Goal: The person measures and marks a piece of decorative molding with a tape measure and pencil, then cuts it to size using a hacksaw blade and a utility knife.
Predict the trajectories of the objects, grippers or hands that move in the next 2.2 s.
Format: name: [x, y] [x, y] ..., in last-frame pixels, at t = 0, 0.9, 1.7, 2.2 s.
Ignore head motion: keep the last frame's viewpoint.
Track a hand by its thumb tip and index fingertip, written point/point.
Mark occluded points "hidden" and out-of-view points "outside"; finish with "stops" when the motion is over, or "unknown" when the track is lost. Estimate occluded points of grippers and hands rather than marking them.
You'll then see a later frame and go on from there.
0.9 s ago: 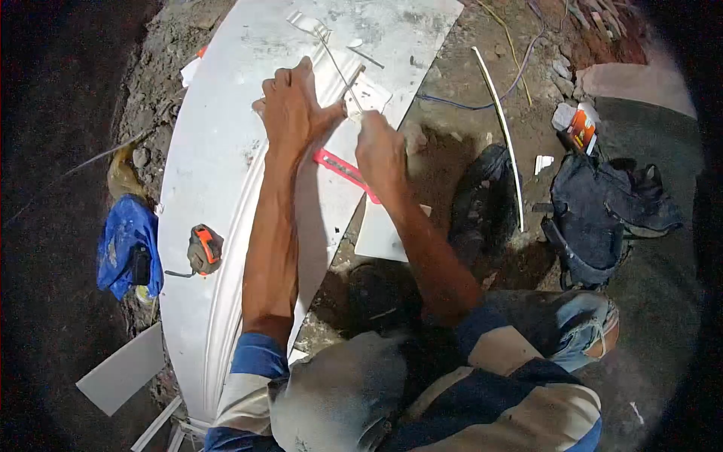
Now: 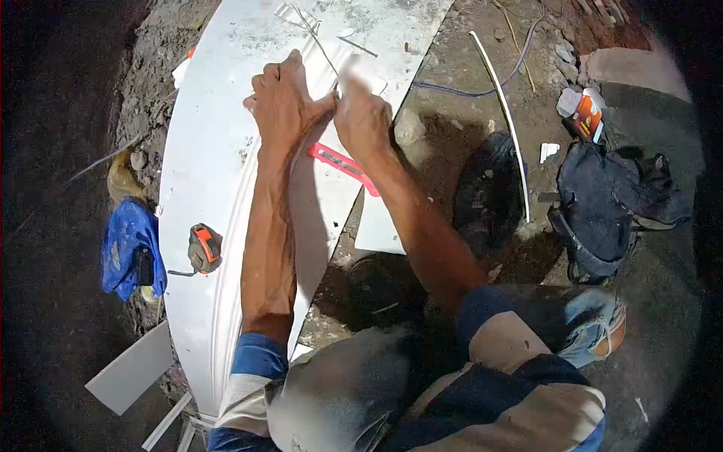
thin hacksaw blade: [320, 45] [337, 74] [329, 62] [315, 41]
right hand: [350, 98]/[352, 99] [365, 131]/[366, 125] [367, 126]/[362, 104] [360, 113]/[354, 92]

